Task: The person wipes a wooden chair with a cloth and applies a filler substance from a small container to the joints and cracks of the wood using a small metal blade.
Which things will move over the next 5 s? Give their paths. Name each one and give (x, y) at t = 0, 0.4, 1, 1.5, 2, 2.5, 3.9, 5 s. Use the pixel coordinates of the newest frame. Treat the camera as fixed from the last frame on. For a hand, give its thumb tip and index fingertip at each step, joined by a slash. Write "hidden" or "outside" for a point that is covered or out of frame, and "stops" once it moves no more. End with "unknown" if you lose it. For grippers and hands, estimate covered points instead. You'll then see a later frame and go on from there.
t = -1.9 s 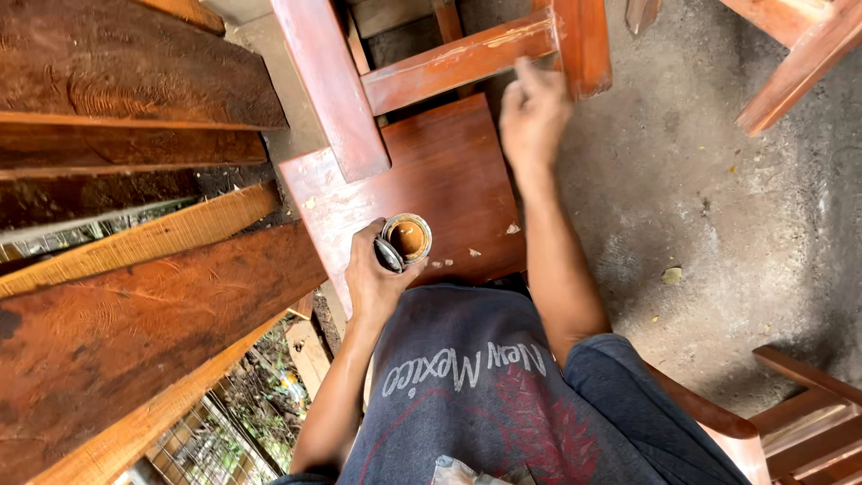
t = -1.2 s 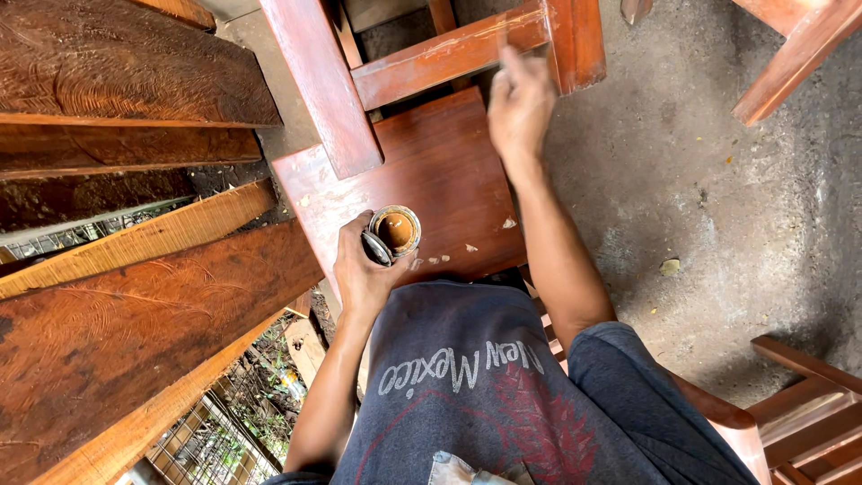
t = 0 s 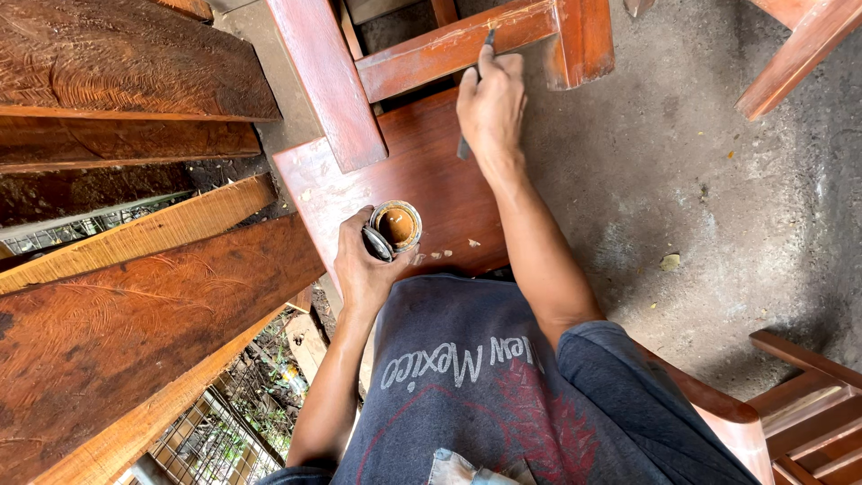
small yellow filler can with lid: (395, 226) (393, 211) (401, 210) (377, 215) (377, 219) (380, 222) (383, 225) (380, 231)
small metal blade: (485, 57) (436, 132) (419, 201) (498, 76) (507, 50) (462, 64) (471, 62) (503, 43)
left hand: (413, 245)/(370, 211) (410, 233)/(366, 200) (415, 236)/(373, 192) (397, 235)/(349, 200) (398, 238)/(349, 206) (400, 240)/(352, 207) (402, 245)/(356, 210) (401, 249)/(354, 217)
right hand: (474, 71)/(487, 51) (469, 144)/(457, 125) (434, 200)/(426, 190) (504, 100)/(501, 70) (506, 79)/(504, 56) (450, 89)/(464, 61) (483, 85)/(481, 60) (522, 67)/(526, 41)

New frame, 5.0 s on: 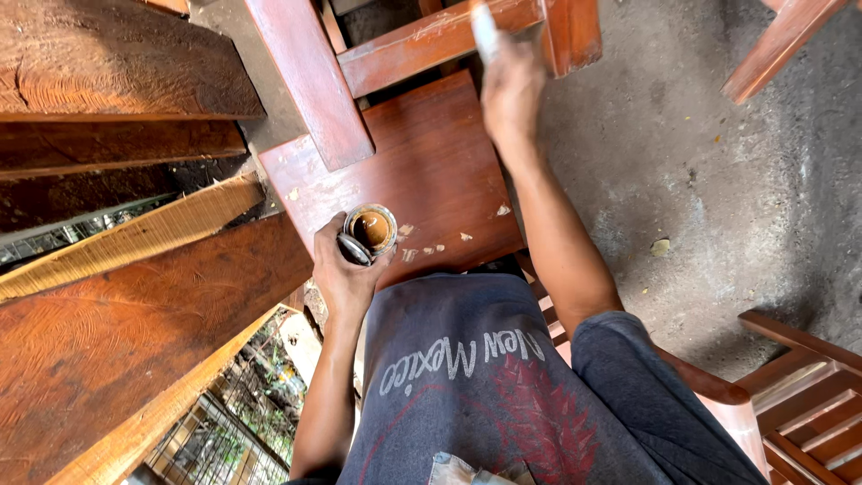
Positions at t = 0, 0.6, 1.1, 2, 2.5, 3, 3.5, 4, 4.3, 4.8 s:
small yellow filler can with lid: (369, 230) (376, 246) (448, 225) (807, 177) outside outside outside outside outside outside
small metal blade: (486, 35) (484, 55) (482, 235) (795, 162) outside outside outside outside outside outside
left hand: (391, 248)/(342, 217) (398, 262)/(351, 231) (465, 249)/(422, 213) (802, 211)/(814, 145) outside outside outside outside outside outside
right hand: (507, 58)/(509, 32) (504, 70)/(501, 52) (514, 244)/(483, 236) (810, 171)/(756, 170) outside/(832, 200) outside outside outside outside outside

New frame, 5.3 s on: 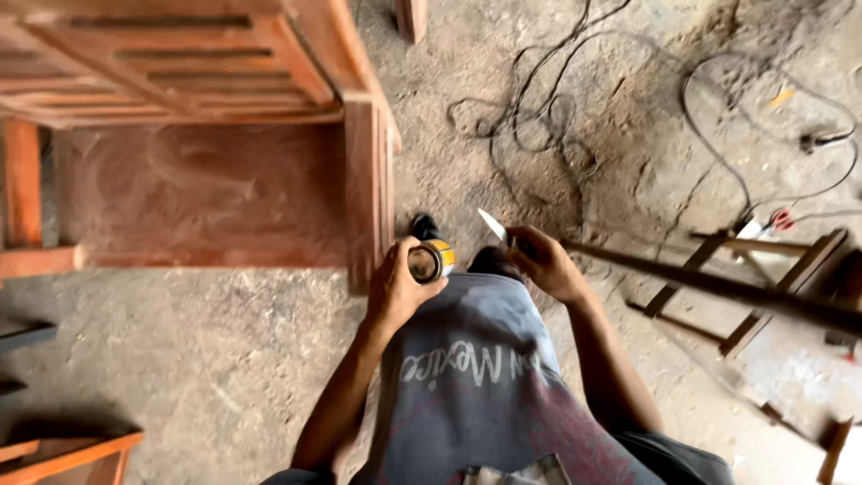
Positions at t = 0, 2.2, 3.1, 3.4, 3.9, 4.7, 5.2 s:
small yellow filler can with lid: (431, 261) hidden outside outside (427, 275) outside outside
small metal blade: (497, 228) outside outside (451, 22) (383, 212) outside outside
left hand: (446, 279)/(418, 238) outside outside outside (472, 246)/(393, 308) outside outside
right hand: (508, 253)/(506, 235) outside outside (489, 20)/(434, 5) (451, 237)/(399, 249) outside outside

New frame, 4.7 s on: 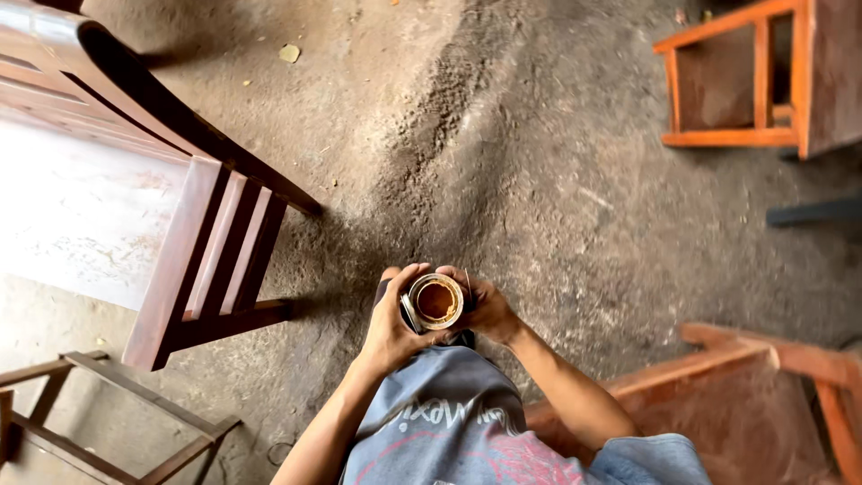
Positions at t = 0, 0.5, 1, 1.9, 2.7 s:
small yellow filler can with lid: (434, 302) (361, 9) outside outside outside
small metal blade: (468, 281) (419, 20) outside outside outside
left hand: (447, 334)/(417, 265) (375, 34)/outside outside outside outside
right hand: (443, 328)/(435, 274) (416, 59)/(410, 9) outside outside outside

